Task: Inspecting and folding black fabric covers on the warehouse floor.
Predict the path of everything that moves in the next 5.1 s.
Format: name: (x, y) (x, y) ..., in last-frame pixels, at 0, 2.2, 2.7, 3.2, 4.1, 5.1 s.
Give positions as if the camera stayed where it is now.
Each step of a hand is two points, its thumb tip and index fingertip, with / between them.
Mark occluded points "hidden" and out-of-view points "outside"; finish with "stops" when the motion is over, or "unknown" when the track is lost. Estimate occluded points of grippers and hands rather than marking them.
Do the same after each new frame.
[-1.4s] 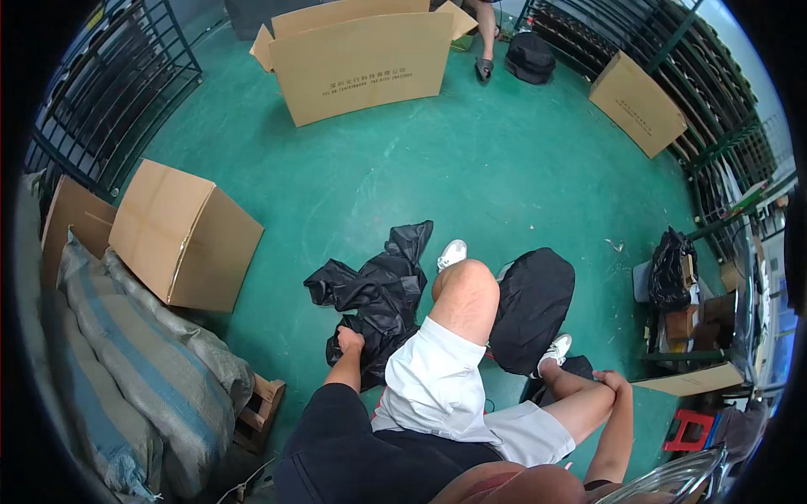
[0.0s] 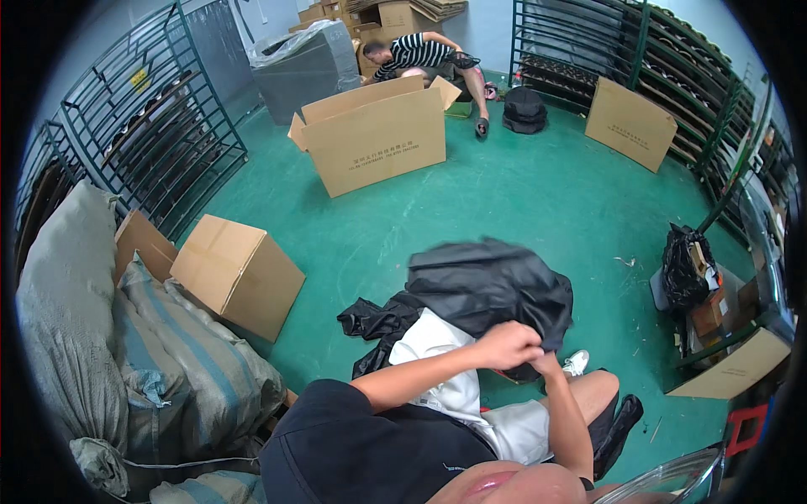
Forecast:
black fabric cover: (489, 285) (524, 336) (525, 338) (523, 337) hidden (527, 341)
right hand: (517, 351)/(529, 321) (551, 309)/(543, 313) (550, 310)/(541, 317) (551, 309)/(542, 315) (552, 311)/(546, 314) (548, 321)/(543, 321)

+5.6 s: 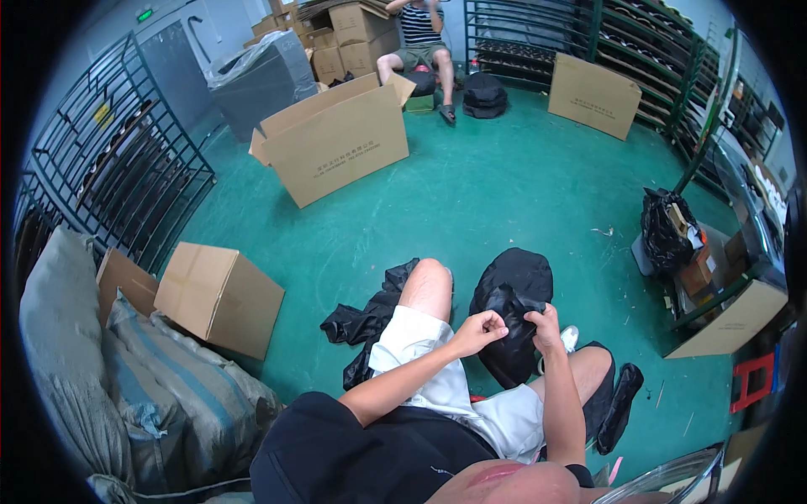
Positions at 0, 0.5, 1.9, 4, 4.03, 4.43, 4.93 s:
black fabric cover: (512, 330) (504, 335) (515, 337) (504, 297) (506, 298) (509, 275) (527, 231)
left hand: (507, 329)/(502, 327) (488, 318)/(482, 313) (486, 323)/(503, 321) (489, 268)/(482, 264) (489, 265)/(481, 261) (486, 238)/(481, 235) (491, 209)/(491, 206)
right hand: (526, 316)/(523, 305) (527, 321)/(526, 313) (551, 316)/(551, 308) (549, 305)/(556, 300) (548, 304)/(556, 300) (542, 289)/(556, 288) (568, 248)/(576, 255)

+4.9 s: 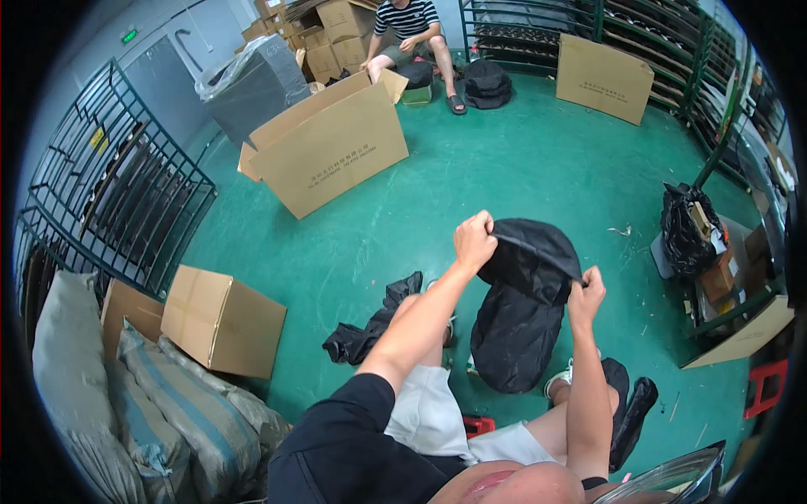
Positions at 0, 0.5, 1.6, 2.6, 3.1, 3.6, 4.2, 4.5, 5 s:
black fabric cover: (532, 257) (552, 245) (558, 258) (548, 249) (548, 251) (553, 270) (562, 270) (547, 270) (524, 278)
left hand: (490, 232)/(490, 229) (505, 226)/(499, 227) (508, 234)/(508, 227) (504, 224)/(499, 230) (512, 226)/(488, 221) (547, 251)/(527, 233) (540, 265)/(546, 255) (537, 248)/(545, 247) (511, 228)/(530, 231)
right hand: (579, 276)/(589, 285) (597, 274)/(604, 277) (607, 275)/(608, 267) (587, 274)/(593, 269) (584, 267)/(578, 264) (590, 258)/(565, 253) (546, 275)/(552, 263) (562, 270)/(576, 252) (555, 278)/(555, 278)

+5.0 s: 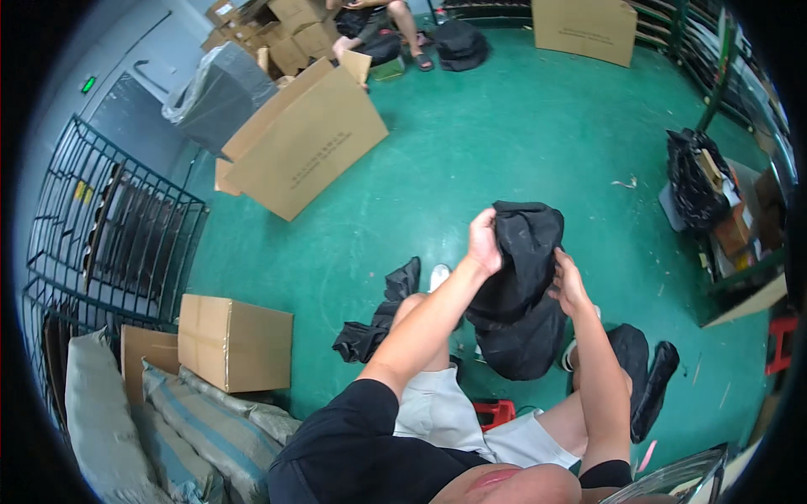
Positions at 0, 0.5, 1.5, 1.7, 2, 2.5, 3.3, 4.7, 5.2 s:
black fabric cover: (520, 258) (524, 274) (530, 269) (529, 281) (543, 281) (539, 269) (539, 271) (580, 265) (545, 267)
left hand: (496, 206)/(519, 207) (507, 241)/(529, 236) (492, 201)/(507, 223) (496, 196)/(506, 220) (507, 208)/(528, 223) (494, 201)/(528, 201) (487, 206)/(510, 210) (533, 255)/(537, 266) (484, 210)/(505, 209)
right hand: (555, 253)/(556, 250) (558, 260)/(548, 237) (607, 282)/(563, 259) (584, 299)/(542, 270) (632, 285)/(585, 249) (639, 265)/(591, 237) (637, 262)/(580, 240) (634, 246)/(622, 236) (662, 263)/(608, 232)

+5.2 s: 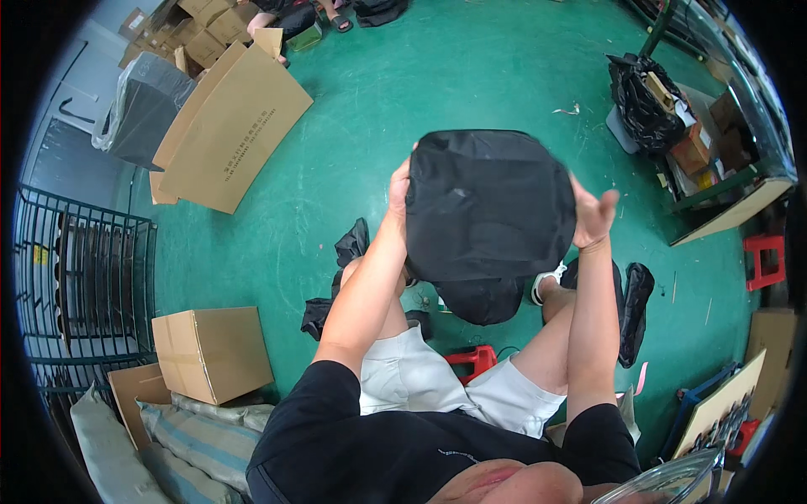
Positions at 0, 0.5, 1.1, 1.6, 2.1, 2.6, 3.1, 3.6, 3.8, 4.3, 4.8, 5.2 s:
black fabric cover: (489, 205) (475, 183) (490, 188) (476, 182) (492, 173) (501, 180) (488, 173) (505, 167) (495, 176) (501, 173) (502, 175) (502, 181)
left hand: (413, 156)/(435, 152) (393, 136)/(437, 132) (428, 149)/(448, 143) (430, 159)/(445, 150) (452, 158)/(456, 155) (469, 158)/(474, 154) (438, 149)/(442, 143) (472, 169)/(463, 139) (462, 160)/(459, 142) (453, 153)/(457, 143) (450, 153)/(453, 147) (453, 150)/(464, 153)
right hand: (621, 186)/(555, 159) (560, 185)/(533, 172) (577, 172)/(537, 166) (525, 198)/(510, 171) (536, 168)/(527, 155) (554, 163)/(540, 155) (550, 179)/(545, 163) (561, 163)/(559, 151) (561, 172)/(557, 160) (559, 158)/(552, 146) (559, 161)/(546, 154) (554, 151)/(538, 149)

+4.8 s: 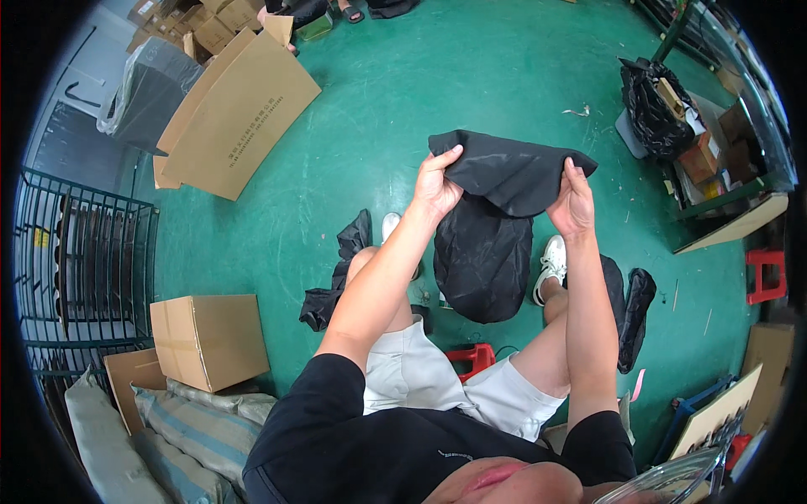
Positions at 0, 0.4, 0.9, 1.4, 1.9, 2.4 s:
black fabric cover: (512, 171) (511, 178) (513, 179) (519, 183) (511, 99) (488, 219)
left hand: (459, 147)/(463, 141) (463, 144)/(473, 147) (473, 146)/(484, 159) (485, 155)/(493, 175) (453, 69)/(465, 85) (450, 233)/(454, 241)
right hand: (570, 161)/(557, 153) (565, 151)/(549, 148) (564, 156)/(549, 156) (576, 157)/(559, 153) (575, 86)/(556, 83) (514, 243)/(507, 246)

